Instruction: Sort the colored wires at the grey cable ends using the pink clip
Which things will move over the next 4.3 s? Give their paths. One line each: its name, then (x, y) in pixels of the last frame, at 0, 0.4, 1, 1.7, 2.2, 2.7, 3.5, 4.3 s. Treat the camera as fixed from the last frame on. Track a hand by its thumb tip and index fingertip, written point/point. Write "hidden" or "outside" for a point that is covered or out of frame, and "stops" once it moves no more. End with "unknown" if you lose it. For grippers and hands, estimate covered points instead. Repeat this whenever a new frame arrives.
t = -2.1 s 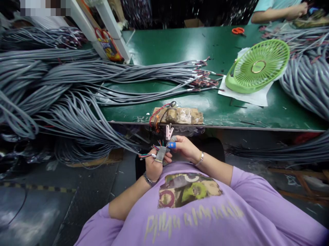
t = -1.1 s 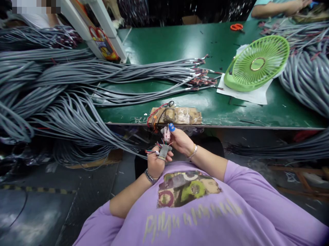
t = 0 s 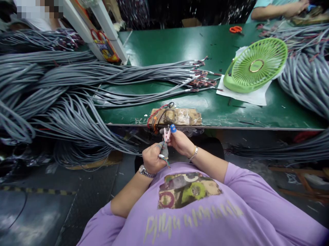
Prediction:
grey cable with colored wire ends: (149, 156) (149, 157) (143, 163) (149, 169) (150, 171) (147, 170) stops
left hand: (165, 150)/(166, 148) (167, 154)/(164, 154) (159, 150)/(163, 151) (167, 157)/(169, 152) (173, 158)/(172, 160) (166, 150)/(166, 155) (167, 151)/(170, 160) (166, 151)/(168, 157)
right hand: (171, 124)/(165, 135) (172, 122)/(164, 132) (177, 129)/(176, 137) (165, 156)/(167, 151) (170, 152)/(171, 150) (169, 150)/(172, 149) (165, 148)/(169, 147) (165, 147)/(169, 148)

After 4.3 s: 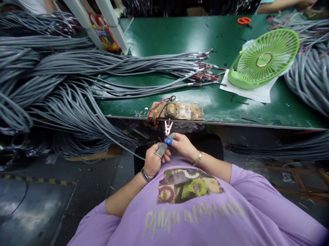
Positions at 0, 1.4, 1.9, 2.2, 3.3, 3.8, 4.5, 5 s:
grey cable with colored wire ends: (148, 161) (147, 160) (146, 159) (147, 159) (150, 160) (148, 159) (147, 154) (147, 154)
left hand: (165, 145)/(168, 151) (163, 145)/(166, 151) (161, 144)/(164, 148) (165, 147)/(166, 154) (171, 151)/(168, 161) (171, 152)/(170, 159) (167, 143)/(169, 148) (167, 145)/(170, 149)
right hand: (165, 140)/(169, 142) (164, 143)/(168, 142) (167, 145)/(170, 144) (170, 139)/(170, 136) (171, 148)/(167, 141) (174, 128)/(176, 129) (170, 116)/(163, 126) (174, 116)/(163, 127)

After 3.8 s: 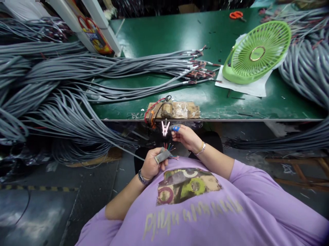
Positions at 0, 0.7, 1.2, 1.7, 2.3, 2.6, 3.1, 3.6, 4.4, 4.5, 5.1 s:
left hand: (170, 152)/(169, 159) (165, 143)/(167, 148) (164, 145)/(168, 150) (165, 142)/(166, 149) (165, 144)/(166, 150) (163, 144)/(165, 149) (164, 142)/(166, 147) (165, 144)/(167, 149) (163, 142)/(165, 145) (164, 142)/(166, 146) (160, 145)/(162, 147)
right hand: (172, 128)/(173, 129) (166, 117)/(160, 126) (171, 116)/(160, 128) (166, 119)/(159, 129) (170, 116)/(160, 127) (166, 121)/(161, 127) (166, 119)/(161, 127) (168, 118)/(161, 126) (166, 117)/(161, 125) (166, 117)/(161, 125) (167, 120)/(160, 128)

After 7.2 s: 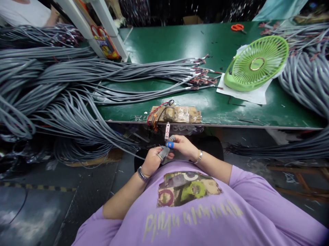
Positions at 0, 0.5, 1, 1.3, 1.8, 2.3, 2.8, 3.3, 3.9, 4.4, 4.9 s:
left hand: (171, 149)/(173, 156) (164, 147)/(169, 154) (158, 147)/(164, 153) (165, 149)/(169, 155) (167, 146)/(169, 153) (167, 146)/(169, 153) (166, 148)/(169, 155) (166, 145)/(168, 151) (166, 147)/(169, 153) (164, 145)/(168, 150) (167, 144)/(169, 149)
right hand: (166, 145)/(169, 145) (165, 145)/(170, 144) (167, 150)/(170, 147) (173, 126)/(168, 135) (170, 122)/(164, 133) (170, 121)/(164, 130) (169, 125)/(166, 131) (169, 121)/(162, 130) (173, 119)/(163, 129) (171, 126)/(171, 132) (170, 123)/(165, 130)

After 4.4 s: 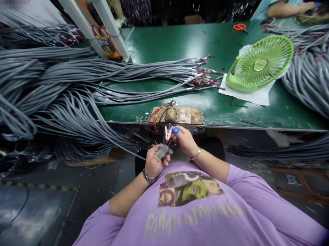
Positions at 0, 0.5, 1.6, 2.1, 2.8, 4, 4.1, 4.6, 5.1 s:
right hand: (173, 127)/(172, 133) (171, 124)/(166, 132) (173, 124)/(167, 133) (172, 125)/(166, 131) (171, 124)/(167, 133) (169, 129)/(166, 132) (171, 126)/(165, 133) (173, 125)/(169, 134) (171, 122)/(165, 129)

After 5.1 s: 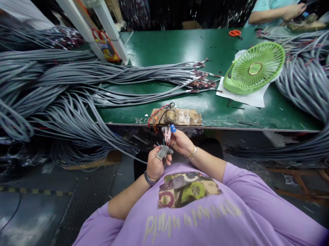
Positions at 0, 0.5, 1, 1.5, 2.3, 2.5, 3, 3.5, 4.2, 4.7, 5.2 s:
left hand: (166, 147)/(170, 153) (166, 150)/(170, 155) (166, 147)/(170, 151) (163, 151)/(167, 154) (165, 147)/(168, 150) (163, 148)/(166, 151) (176, 158)/(173, 163) (170, 151)/(172, 159) (168, 147)/(172, 152) (168, 147)/(173, 153) (164, 149)/(169, 153)
right hand: (170, 124)/(165, 131) (171, 124)/(164, 132) (171, 124)/(166, 132) (174, 123)/(164, 133) (169, 125)/(165, 131) (173, 125)/(166, 132) (167, 151)/(169, 151) (167, 148)/(170, 149) (171, 129)/(169, 138) (170, 125)/(165, 132) (169, 127)/(164, 133)

